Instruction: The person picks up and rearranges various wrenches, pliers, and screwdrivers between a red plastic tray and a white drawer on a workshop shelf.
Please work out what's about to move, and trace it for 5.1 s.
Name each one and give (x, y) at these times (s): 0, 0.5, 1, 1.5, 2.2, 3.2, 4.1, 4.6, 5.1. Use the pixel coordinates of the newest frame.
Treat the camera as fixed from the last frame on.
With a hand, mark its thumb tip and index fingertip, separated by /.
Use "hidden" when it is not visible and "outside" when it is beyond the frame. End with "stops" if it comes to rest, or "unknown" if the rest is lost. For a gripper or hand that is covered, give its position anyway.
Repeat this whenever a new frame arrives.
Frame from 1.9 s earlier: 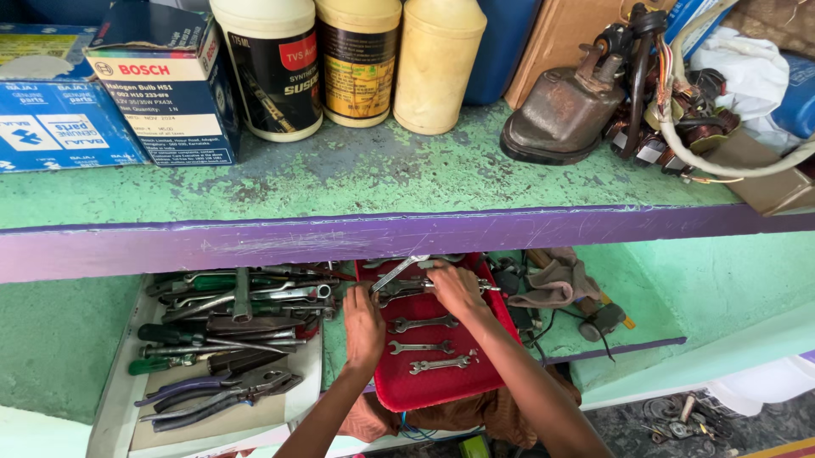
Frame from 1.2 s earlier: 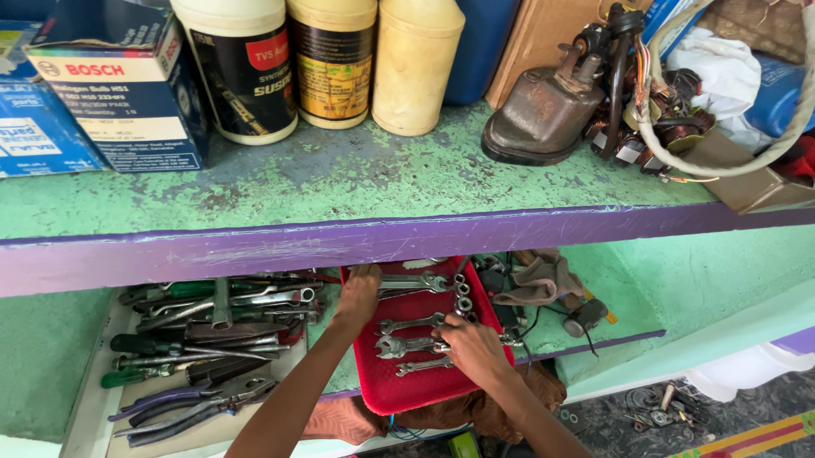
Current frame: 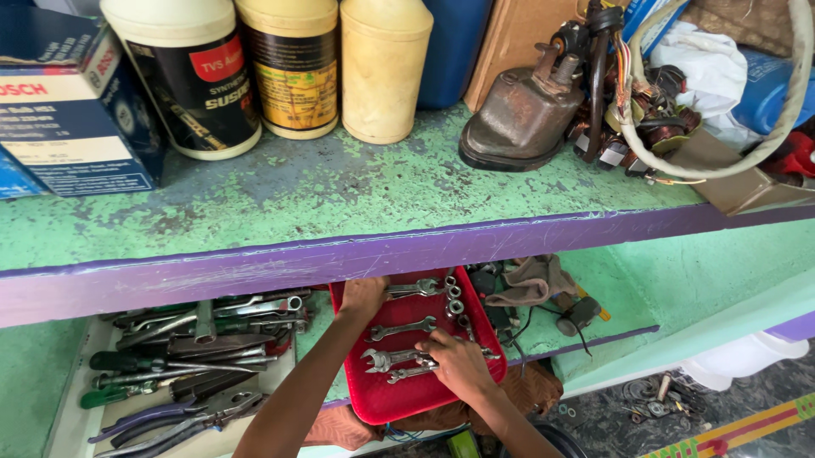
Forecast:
left hand: (390, 299)/(378, 276) (388, 298)/(381, 282) (388, 300)/(383, 286) (388, 301)/(377, 290) (382, 313)/(376, 302) (392, 285)/(388, 267) (401, 290)/(390, 272) (402, 287)/(395, 284) (405, 277)/(394, 262)

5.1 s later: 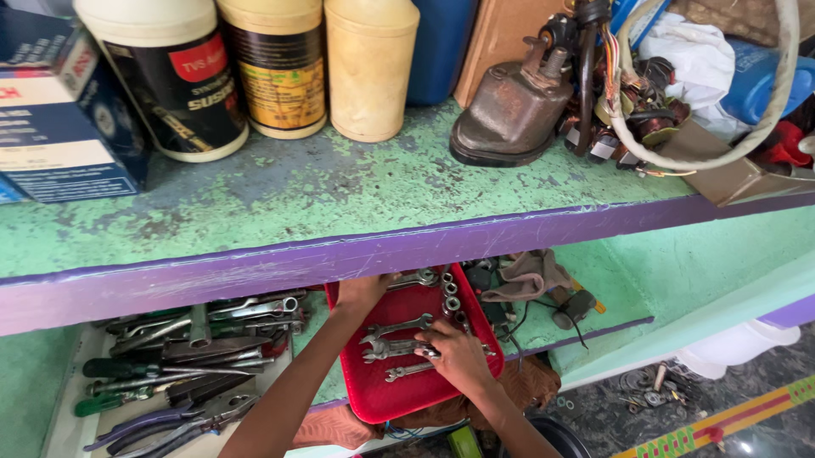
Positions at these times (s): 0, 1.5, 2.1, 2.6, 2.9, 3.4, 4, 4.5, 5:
bunch of steel wrenches: (427, 350) (431, 345) (445, 332) (498, 311) (489, 305) (484, 302) stops
large open-end wrench: (401, 347) (393, 352) (393, 337) (385, 299) (392, 283) (392, 280) stops
left hand: (400, 274)/(388, 259) (381, 367)/(372, 339) (380, 353)/(363, 336) (370, 320)/(359, 309) (377, 288)/(369, 271) (374, 280)/(366, 263) (376, 289)/(362, 278) (401, 291)/(388, 273) (391, 288)/(387, 273)
right hand: (417, 353)/(419, 337) (417, 347)/(414, 330) (427, 327)/(429, 317) (482, 308)/(487, 305) (473, 306)/(477, 303) (470, 304)/(473, 304) stops

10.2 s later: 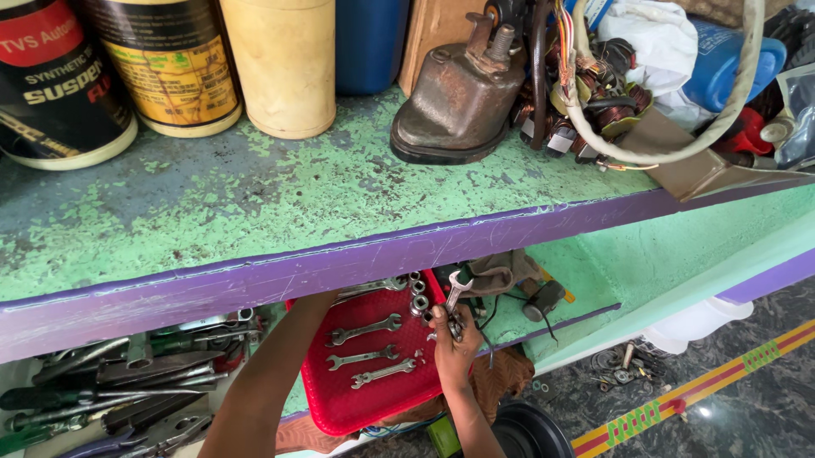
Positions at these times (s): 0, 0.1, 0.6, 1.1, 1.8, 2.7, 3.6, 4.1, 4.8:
bunch of steel wrenches: (453, 304) (452, 304) (452, 303) (455, 302) (457, 303) (444, 304) (381, 331) (369, 344) (372, 362)
large open-end wrench: (369, 288) (369, 288) (369, 288) (369, 288) (369, 288) (369, 288) (369, 288) (369, 288) (348, 335)
right hand: (438, 309)/(439, 317) (438, 309)/(438, 316) (436, 308)/(439, 316) (440, 308)/(441, 315) (442, 308)/(441, 313) (433, 310)/(434, 325) (376, 347)/(392, 334) (362, 360)/(381, 356) (361, 376)/(379, 382)

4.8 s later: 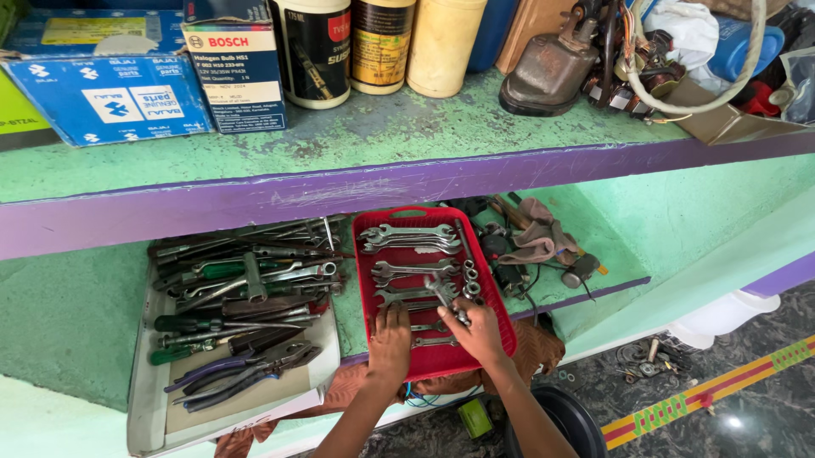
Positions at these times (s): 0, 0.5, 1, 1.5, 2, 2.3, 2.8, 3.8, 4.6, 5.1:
bunch of steel wrenches: (448, 300) (430, 309) (418, 327) (402, 333) (398, 333) (397, 336) (397, 317) (421, 320) stops
shiny double open-end wrench: (415, 268) (415, 268) (415, 268) (415, 268) (411, 267) (412, 267) (414, 245) (411, 264) stops
left hand: (398, 336)/(398, 307) (434, 304)/(432, 302) (402, 308)/(417, 304) (380, 312)/(402, 316) (373, 307)/(397, 313) (392, 312)/(398, 313) (405, 316)/(406, 316) (408, 339)/(407, 321) stops
right hand: (441, 309)/(453, 317) (436, 321)/(439, 314) (398, 294)/(398, 301) (385, 287)/(384, 273) (426, 276)/(422, 269) (427, 267)/(424, 268) (427, 256)/(433, 251) (418, 278)/(415, 262) (413, 278)/(414, 267) (411, 279)/(412, 267)

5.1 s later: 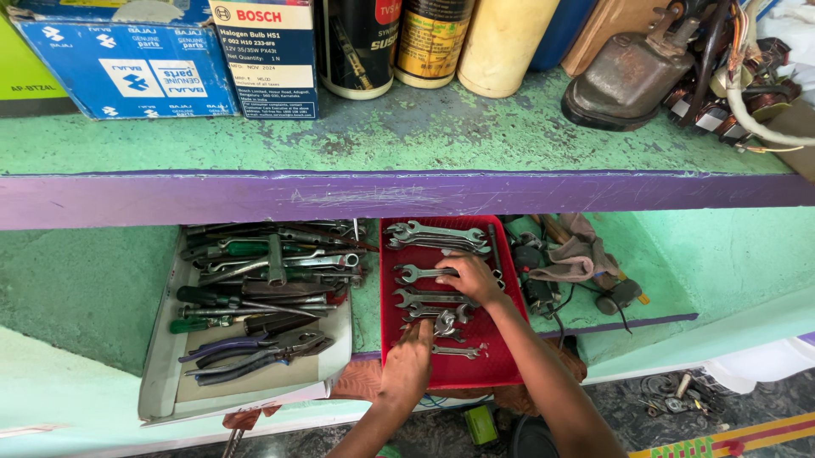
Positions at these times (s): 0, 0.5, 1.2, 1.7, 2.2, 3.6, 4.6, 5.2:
large open-end wrench: (436, 298) (436, 298) (436, 298) (436, 298) (436, 298) (436, 298) (433, 298) (439, 268)
right hand: (434, 281)/(438, 268) (435, 277)/(440, 264) (433, 281)/(436, 267) (434, 280)/(436, 267) (436, 278)/(433, 265) (435, 279)/(440, 268) (454, 299)/(441, 289) (462, 271)/(457, 257)

